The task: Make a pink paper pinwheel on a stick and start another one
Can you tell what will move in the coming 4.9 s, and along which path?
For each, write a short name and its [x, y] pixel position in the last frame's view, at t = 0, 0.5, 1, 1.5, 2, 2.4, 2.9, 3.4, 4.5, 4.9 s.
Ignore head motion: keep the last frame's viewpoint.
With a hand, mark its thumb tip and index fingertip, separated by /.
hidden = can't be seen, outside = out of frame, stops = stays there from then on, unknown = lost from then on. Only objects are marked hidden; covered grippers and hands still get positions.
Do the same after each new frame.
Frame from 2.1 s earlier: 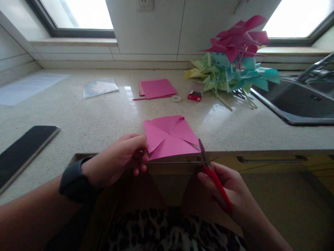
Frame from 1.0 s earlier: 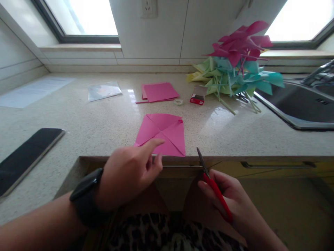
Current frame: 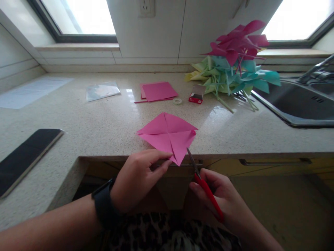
pink paper square with diagonal cuts: [169, 135] [174, 136] [173, 136] [174, 138] [173, 138] [175, 137] [172, 138] stops
red-handled scissors: [201, 182] [207, 165] [195, 154] [193, 155] [193, 154] [195, 153] [194, 153] [194, 164] [198, 195] [198, 194]
left hand: [170, 163]/[174, 158] [172, 160]/[173, 157] [174, 163]/[174, 160] [175, 163]/[172, 161] [176, 164]/[161, 160] [172, 155]/[172, 167] [180, 164]/[176, 174] [175, 161]/[173, 170] stops
right hand: [189, 182]/[201, 193] [188, 166]/[198, 176] [178, 159]/[186, 166] [175, 159]/[187, 166] [172, 162]/[182, 162] [175, 159]/[185, 161] [173, 161]/[184, 163] [179, 171]/[190, 178] [187, 206]/[204, 210] [187, 205]/[204, 210]

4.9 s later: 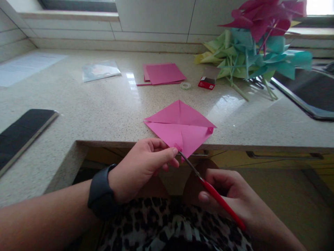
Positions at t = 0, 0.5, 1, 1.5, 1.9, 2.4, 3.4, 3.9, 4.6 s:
red-handled scissors: [207, 185] [198, 186] [194, 182] [193, 180] [192, 179] [195, 182] [202, 184] stops
left hand: [184, 148]/[179, 159] [181, 144]/[177, 158] [181, 142]/[179, 155] [181, 141]/[179, 154] [181, 140]/[179, 155] [177, 140]/[172, 153] [175, 142]/[172, 156] [179, 141]/[174, 154] [178, 143]/[172, 156]
right hand: [195, 196]/[213, 202] [184, 190]/[201, 198] [184, 184]/[201, 195] [183, 181]/[200, 192] [182, 180]/[200, 193] [184, 187]/[206, 198] [194, 199]/[202, 199] [193, 199]/[205, 200] [195, 200]/[206, 202]

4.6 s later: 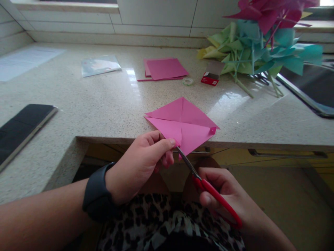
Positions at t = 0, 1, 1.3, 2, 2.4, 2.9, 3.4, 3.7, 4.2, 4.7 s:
pink paper square with diagonal cuts: [182, 123] [184, 125] [184, 125] [184, 123] [184, 122] [184, 124] [182, 119] [175, 113] [161, 109] [165, 107]
red-handled scissors: [202, 183] [201, 184] [201, 184] [230, 180] [252, 171] [260, 155] [266, 117] [248, 110] [246, 108] [237, 106]
left hand: [180, 139]/[175, 153] [177, 140]/[172, 153] [178, 141]/[172, 154] [181, 142]/[178, 144] [191, 149]/[188, 142] [188, 152]/[186, 148] [182, 145]/[173, 141] [163, 137]/[159, 131] [133, 115]/[136, 104] [139, 104]/[142, 104]
right hand: [197, 198]/[208, 199] [196, 202]/[206, 201] [197, 203]/[206, 201] [217, 191]/[228, 194] [231, 174]/[243, 185] [232, 159]/[244, 169] [249, 125]/[250, 131] [242, 116]/[245, 115] [244, 113]/[241, 112] [232, 110]/[230, 109]

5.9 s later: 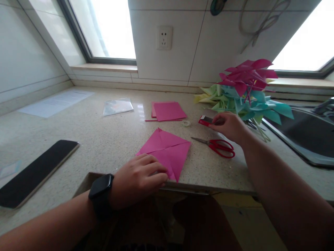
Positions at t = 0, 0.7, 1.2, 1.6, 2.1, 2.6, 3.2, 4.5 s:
small red box of pins: [206, 121] [194, 126] [191, 127] [191, 127] [191, 127] [190, 129] [186, 126] [186, 126]
small metal pin: hidden hidden hidden hidden hidden hidden [185, 128] [180, 141]
right hand: [207, 125]/[213, 124] [199, 131]/[201, 131] [195, 133]/[198, 132] [193, 126]/[192, 127] [190, 127]/[192, 129] [190, 128]/[194, 131] [185, 132]/[186, 134] [183, 144]/[182, 144]

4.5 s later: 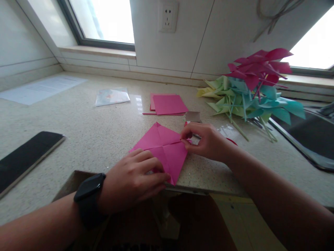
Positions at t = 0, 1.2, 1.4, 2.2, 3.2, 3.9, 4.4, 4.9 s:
pink paper square with diagonal cuts: [162, 147] [162, 149] [161, 149] [156, 142] [157, 143] [157, 144] [160, 147] [157, 146]
small metal pin: [182, 139] [181, 136] [179, 135] [158, 146] [156, 149] [156, 152] hidden hidden
left hand: [164, 183]/[170, 179] [164, 182]/[166, 181] [162, 174]/[164, 174] [151, 147]/[153, 144] [153, 152]/[155, 149] [151, 155]/[153, 154] [152, 159]/[154, 159] [153, 159]/[155, 160]
right hand: [185, 142]/[184, 142] [184, 136]/[183, 137] [183, 136]/[181, 136] [162, 147]/[159, 149] [159, 149]/[161, 148] [160, 152]/[158, 150] [185, 135]/[178, 133] unknown

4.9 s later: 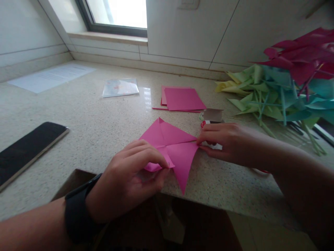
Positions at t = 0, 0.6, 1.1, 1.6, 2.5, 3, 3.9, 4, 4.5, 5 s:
pink paper square with diagonal cuts: [168, 148] [169, 147] [169, 150] [170, 154] [169, 153] [170, 154] [174, 153] stops
left hand: [164, 168]/[168, 170] [164, 168]/[168, 171] [165, 170]/[168, 172] [163, 170]/[167, 168] [164, 171]/[168, 171] [168, 177]/[173, 179] [169, 175]/[175, 175] [169, 175]/[175, 175] [169, 174]/[172, 172] [169, 171]/[171, 170]

